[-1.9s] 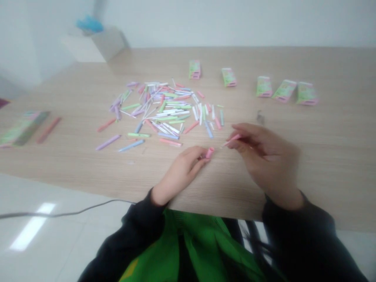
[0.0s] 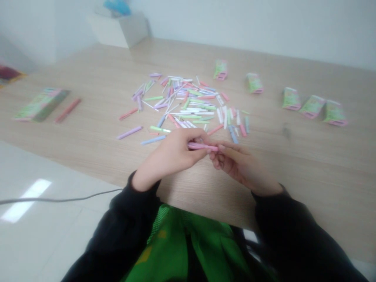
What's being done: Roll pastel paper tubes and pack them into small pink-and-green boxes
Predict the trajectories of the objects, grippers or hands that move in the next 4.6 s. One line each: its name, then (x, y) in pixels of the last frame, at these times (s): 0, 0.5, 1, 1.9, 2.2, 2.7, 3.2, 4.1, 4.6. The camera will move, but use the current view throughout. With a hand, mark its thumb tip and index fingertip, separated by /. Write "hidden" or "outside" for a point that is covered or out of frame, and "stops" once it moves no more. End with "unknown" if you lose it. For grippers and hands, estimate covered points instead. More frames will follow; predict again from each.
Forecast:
pink pen barrel: (203, 146) (199, 146) (197, 145) (194, 145) (185, 148) (198, 161) hidden hidden hidden
thin pink pen plunger: hidden hidden hidden hidden (223, 145) (222, 156) (214, 161) stops
left hand: (212, 148)/(210, 150) (208, 147)/(205, 149) (205, 148)/(199, 149) (205, 148)/(198, 150) (194, 148)/(192, 151) (205, 162)/(202, 148) (211, 161)/(210, 164) stops
right hand: (216, 146)/(210, 149) (217, 148)/(215, 152) (215, 151)/(210, 149) (210, 155)/(209, 158) (223, 149)/(223, 152) (221, 157)/(218, 158) (215, 160)/(208, 155) (219, 155)/(211, 156) (218, 158)/(209, 161)

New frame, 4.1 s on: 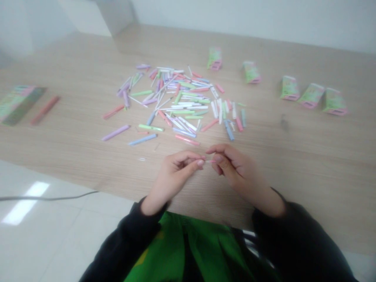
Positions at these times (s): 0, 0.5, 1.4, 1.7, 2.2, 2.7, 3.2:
left hand: (207, 161)/(204, 163) (207, 162)/(205, 164) (205, 162)/(203, 170) (202, 158)/(202, 166) (201, 155)/(200, 165) (205, 155)/(201, 170) (206, 159)/(202, 170)
right hand: (213, 155)/(205, 156) (211, 158)/(202, 161) (211, 162)/(203, 165) (214, 160)/(210, 168) (217, 160)/(213, 162) (218, 164)/(214, 167) (214, 166)/(211, 169)

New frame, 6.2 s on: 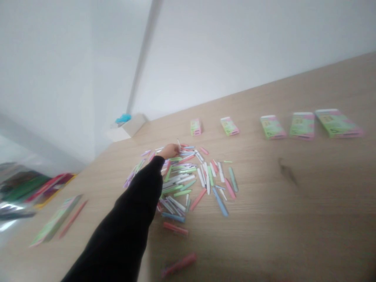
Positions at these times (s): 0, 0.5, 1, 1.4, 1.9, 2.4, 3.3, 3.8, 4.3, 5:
pink pen barrel: hidden hidden hidden hidden (153, 139) outside outside (142, 277) outside (128, 273)

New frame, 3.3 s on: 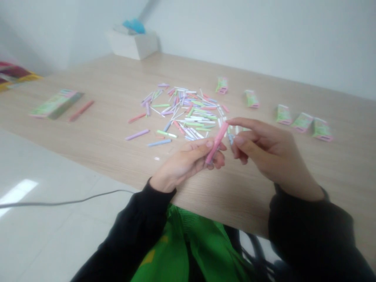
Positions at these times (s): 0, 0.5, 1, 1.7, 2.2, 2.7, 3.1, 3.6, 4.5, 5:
pink pen barrel: (217, 143) (215, 143) (203, 167) (178, 151) (178, 148) (175, 143) (177, 145) (177, 145) (176, 145) (179, 149)
left hand: (218, 141)/(225, 152) (215, 141)/(222, 145) (196, 160)/(202, 164) (177, 151)/(181, 160) (176, 150)/(182, 154) (175, 145)/(180, 146) (178, 145)/(183, 145) (176, 147)/(183, 145) (177, 145)/(184, 142) (179, 150)/(187, 147)
right hand: (234, 138)/(225, 124) (226, 140)/(221, 128) (224, 154)/(217, 151) (212, 137)/(206, 139) (192, 133)/(194, 136) (192, 133)/(195, 134) (208, 129)/(208, 133) (205, 129)/(204, 132) (215, 131)/(217, 135) (210, 152)/(213, 157)

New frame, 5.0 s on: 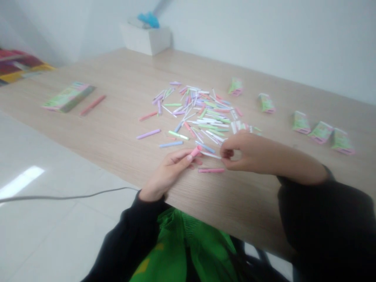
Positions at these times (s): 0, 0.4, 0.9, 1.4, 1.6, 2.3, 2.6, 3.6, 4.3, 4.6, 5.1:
pink pen barrel: (193, 154) (192, 150) (205, 154) (214, 164) (216, 166) (217, 171) (215, 171) (178, 157) (176, 153) (177, 153) (182, 157)
white pen refill: (212, 155) (209, 158) (223, 161) (261, 149) (262, 150) (233, 163) (231, 164) (180, 148) (180, 144) (180, 144) (187, 149)
left hand: (194, 155)/(202, 152) (193, 153)/(198, 154) (209, 157)/(214, 156) (215, 165)/(221, 163) (216, 168)/(224, 168) (217, 171)/(224, 179) (215, 170)/(223, 177) (180, 152)/(178, 168) (180, 147)/(179, 163) (180, 147)/(180, 164) (186, 150)/(185, 167)
right hand: (227, 160)/(231, 166) (222, 150)/(223, 147) (215, 163)/(211, 169) (267, 142)/(248, 151) (268, 145)/(249, 154) (229, 162)/(221, 159) (227, 164)/(221, 172) (217, 146)/(211, 145) (199, 132)/(197, 135) (197, 133)/(198, 137) (200, 121)/(193, 116)

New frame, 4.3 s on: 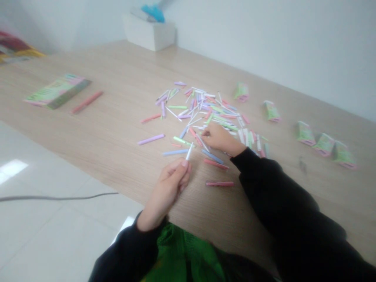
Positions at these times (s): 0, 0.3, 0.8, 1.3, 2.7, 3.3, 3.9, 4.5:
pink pen barrel: (220, 184) (220, 184) (220, 184) (220, 184) (220, 184) (229, 173) (244, 176) (244, 176)
pink pen barrel: (184, 166) (185, 165) (192, 170) (192, 171) (192, 170) (191, 171) (207, 181) (227, 192)
white pen refill: (189, 155) (189, 155) (197, 161) (198, 162) (196, 163) (195, 162) (212, 174) (234, 184)
pink pen grip section: (267, 158) (267, 158) (267, 158) (267, 158) (267, 158) (267, 158) (265, 159) (295, 162)
left hand: (190, 159)/(187, 178) (190, 159)/(188, 178) (197, 164)/(194, 182) (198, 165)/(195, 182) (197, 164)/(195, 181) (196, 166)/(192, 181) (214, 177)/(205, 194) (236, 187)/(226, 203)
right hand: (205, 139)/(203, 142) (203, 140)/(203, 144) (215, 132)/(208, 126) (209, 142)/(207, 144) (233, 154)/(230, 152) (228, 174)/(223, 174) (265, 152)/(262, 155) (286, 157)/(277, 149)

